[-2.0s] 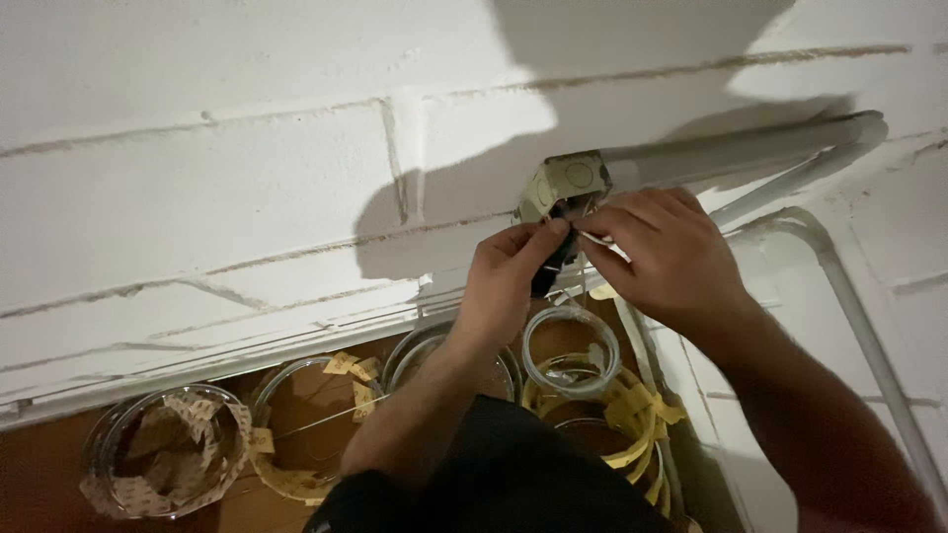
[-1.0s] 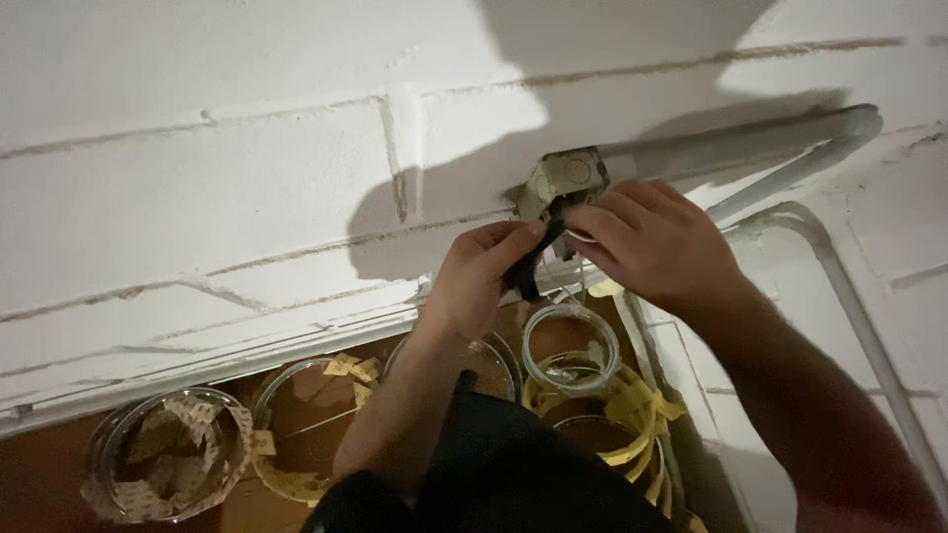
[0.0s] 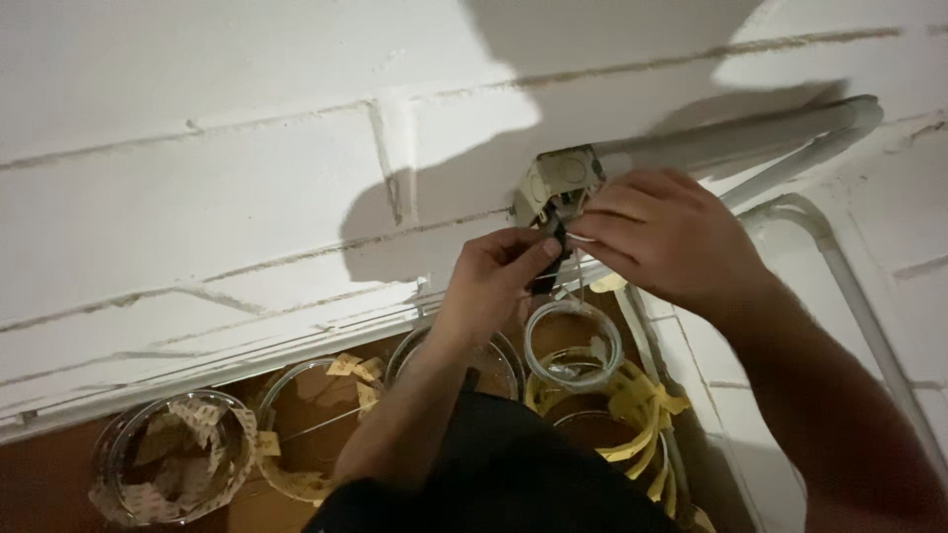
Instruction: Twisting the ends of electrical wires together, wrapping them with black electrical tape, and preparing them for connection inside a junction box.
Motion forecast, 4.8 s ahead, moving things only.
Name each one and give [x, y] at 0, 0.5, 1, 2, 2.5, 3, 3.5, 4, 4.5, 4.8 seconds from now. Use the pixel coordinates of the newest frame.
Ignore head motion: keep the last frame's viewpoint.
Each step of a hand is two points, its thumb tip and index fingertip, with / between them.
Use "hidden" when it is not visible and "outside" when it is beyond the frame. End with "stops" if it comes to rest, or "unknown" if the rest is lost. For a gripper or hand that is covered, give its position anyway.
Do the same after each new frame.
strip of black electrical tape: [552, 252] [562, 245] [565, 242] [558, 209] [565, 201] [558, 210] [547, 207] [494, 203] [489, 208] [526, 228]
white electrical wires: [581, 237] [582, 234] [584, 230] [579, 229] [580, 230] [576, 234] [563, 224] [577, 219] [562, 214] [563, 211]
left hand: [559, 246]/[558, 247] [572, 246]/[570, 243] [564, 238]/[555, 211] [564, 220]/[555, 224] [571, 229]/[571, 225] [577, 248]/[573, 241] [542, 232]/[544, 215] [539, 230]/[529, 219] [529, 211]/[526, 197] [521, 242]/[517, 232]
right hand: [580, 246]/[579, 234] [578, 241]/[579, 241] [583, 234]/[579, 231] [582, 243]/[581, 231] [596, 218]/[578, 198] [580, 228]/[566, 206] [588, 226]/[557, 220] [568, 253]/[572, 215] [576, 224]/[576, 218] [574, 221]/[581, 210]

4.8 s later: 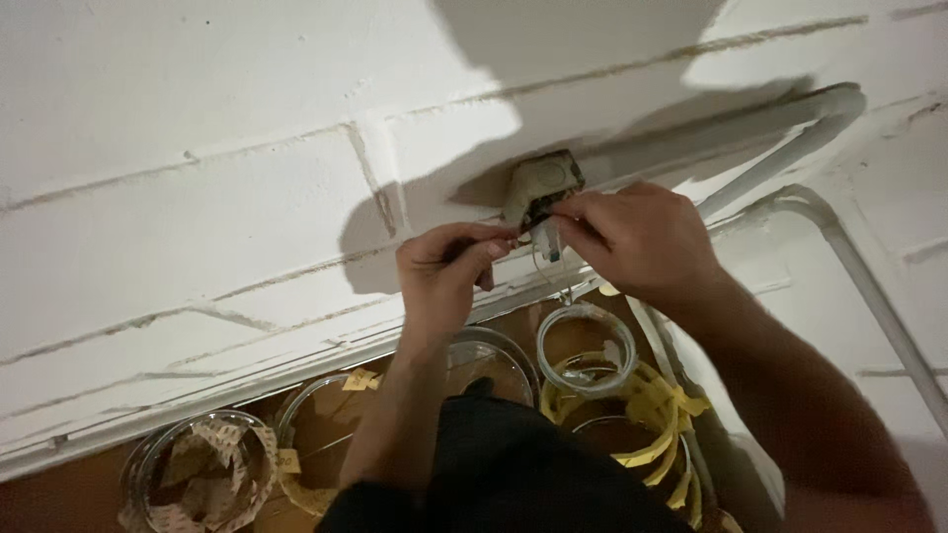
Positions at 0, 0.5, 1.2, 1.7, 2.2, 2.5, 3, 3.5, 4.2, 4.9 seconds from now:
strip of black electrical tape: [511, 234] [533, 244] [546, 286] [563, 229] [569, 220] [576, 255] [585, 249] [577, 220] [561, 205] [565, 208]
white electrical wires: [545, 216] [551, 217] [563, 223] [574, 223] [577, 216] [571, 214] [572, 206] [586, 221] stops
left hand: [508, 248]/[503, 238] [530, 286]/[525, 266] [577, 296]/[573, 265] [535, 270]/[543, 248] [544, 233]/[567, 214] [549, 227]/[567, 215] [551, 235]/[569, 210] [556, 239]/[573, 219] [544, 233]/[542, 209] [546, 232]/[560, 201]
right hand: [557, 225]/[563, 214] [552, 231]/[556, 215] [572, 240]/[563, 229] [580, 249]/[568, 224] [591, 229]/[572, 225] [589, 229]/[567, 220] [567, 255]/[588, 254] [575, 220]/[582, 221] [566, 199]/[579, 204] [562, 195]/[605, 185]

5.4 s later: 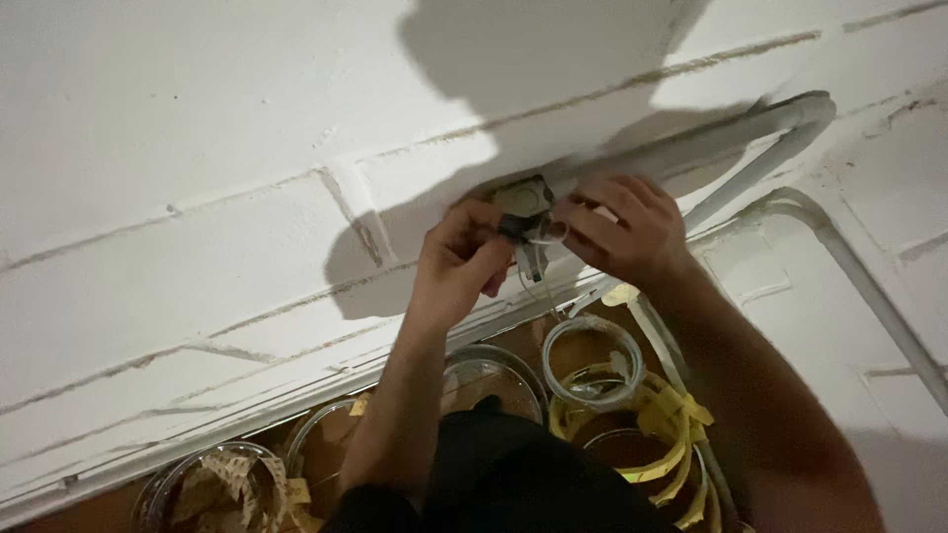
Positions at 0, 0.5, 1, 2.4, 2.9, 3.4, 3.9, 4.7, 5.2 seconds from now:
strip of black electrical tape: [512, 227] [490, 222] [487, 211] [556, 264] [555, 270] [549, 253] [523, 228] [528, 226] [506, 228]
left hand: [506, 246]/[512, 241] [510, 247]/[506, 243] [504, 234]/[503, 237] [553, 280]/[564, 255] [524, 244]/[529, 226] [531, 238]/[524, 232] [523, 231]/[506, 241] [537, 251]/[516, 237] [535, 236]/[536, 225]
right hand: [549, 217]/[565, 223] [530, 254]/[531, 248] [537, 254]/[540, 256] [552, 233]/[548, 229] [550, 236]/[546, 229] [544, 239]/[542, 229] [551, 252]/[548, 248] [541, 246]/[545, 228] [547, 247]/[537, 245]

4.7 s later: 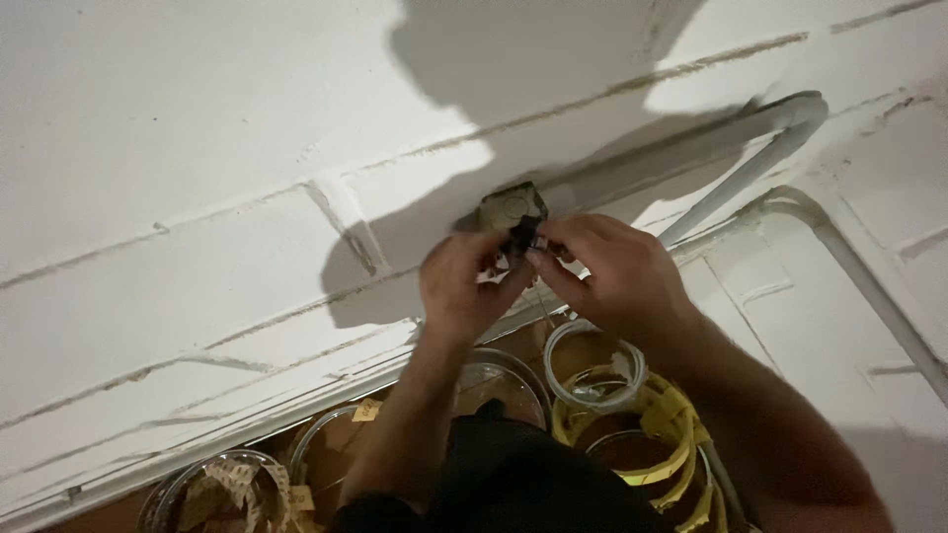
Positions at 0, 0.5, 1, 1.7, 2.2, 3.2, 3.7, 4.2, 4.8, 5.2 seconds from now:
strip of black electrical tape: [521, 234] [498, 237] [511, 234] [489, 254] [479, 257] [538, 257] [536, 242] [526, 241] [516, 232] [514, 236]
left hand: [530, 259]/[509, 246] [527, 245]/[528, 233] [515, 250]/[494, 254] [515, 256]/[516, 245] [514, 246]/[514, 236] [539, 297]/[544, 272] [534, 258]/[537, 238] [526, 245]/[523, 256] [540, 265]/[531, 261] [504, 252]/[498, 231]
right hand: [533, 255]/[537, 238] [540, 256]/[529, 255] [541, 262]/[536, 246] [540, 250]/[531, 245] [525, 251]/[529, 256] [541, 245]/[543, 246] [554, 245]/[541, 237] [550, 264]/[548, 243] [532, 246]/[532, 243] [535, 242]/[529, 235]

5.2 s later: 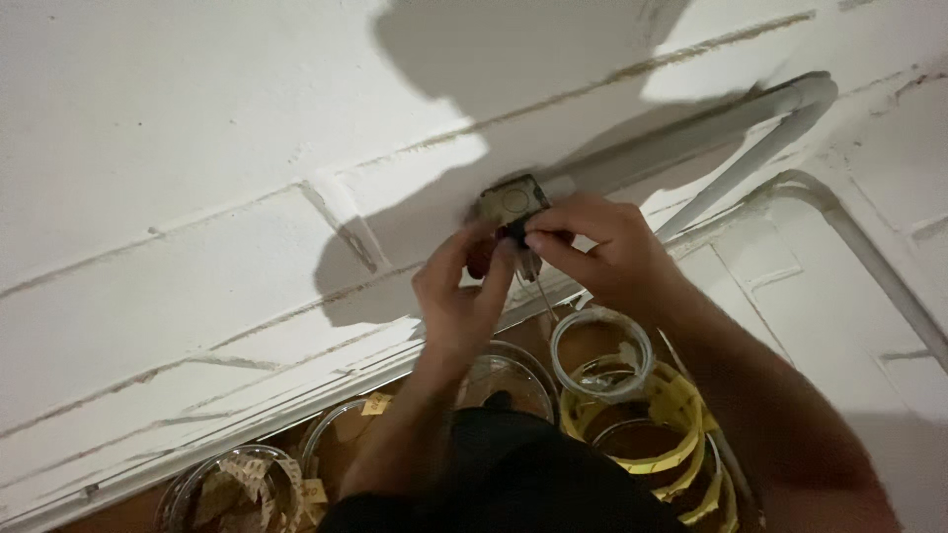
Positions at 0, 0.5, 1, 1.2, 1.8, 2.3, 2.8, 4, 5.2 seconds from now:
left hand: [503, 248]/[496, 227] [512, 252]/[506, 240] [524, 261]/[509, 220] [513, 248]/[516, 231] [500, 266]/[510, 254] [542, 263]/[541, 255] [532, 281]/[535, 258] [511, 247]/[505, 234] [490, 237]/[499, 235]
right hand: [534, 236]/[528, 230] [542, 250]/[538, 235] [541, 246]/[541, 239] [545, 252]/[544, 243] [519, 244]/[532, 252] [548, 231]/[540, 233] [540, 228]/[535, 222] [544, 236]/[531, 225] [540, 228]/[553, 237]

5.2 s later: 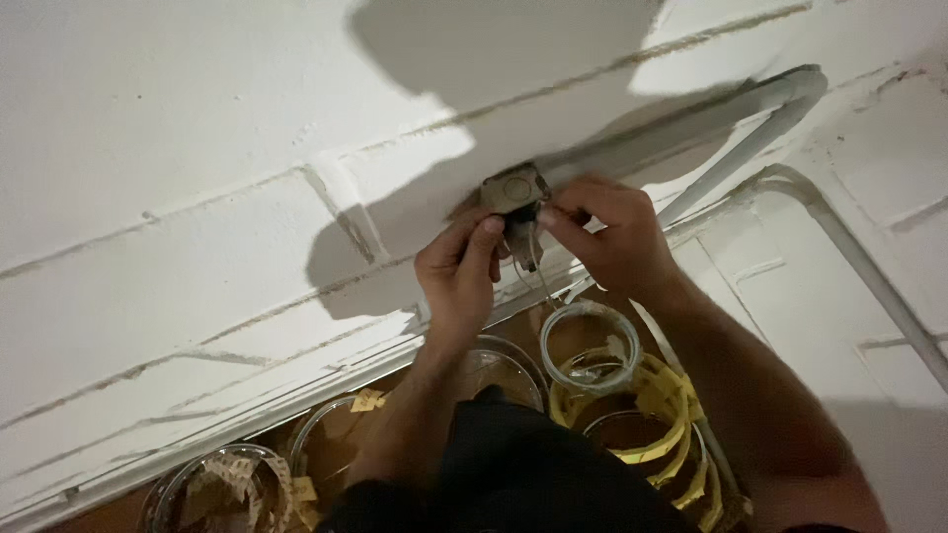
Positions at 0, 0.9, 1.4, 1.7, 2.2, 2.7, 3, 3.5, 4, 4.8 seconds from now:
left hand: [491, 225]/[501, 223] [545, 251]/[537, 233] [524, 238]/[530, 216] [529, 228]/[527, 218] [540, 224]/[536, 210] [518, 238]/[528, 221] [514, 229]/[517, 219] [521, 239]/[528, 236] [522, 238]/[520, 220] [531, 243]/[524, 217]
right hand: [543, 216]/[555, 225] [538, 205]/[549, 219] [538, 223]/[541, 221] [538, 223]/[536, 223] [542, 227]/[542, 226] [536, 239]/[539, 217] [534, 235]/[535, 236] [533, 213]/[536, 218] [530, 225]/[527, 223] [563, 224]/[568, 203]

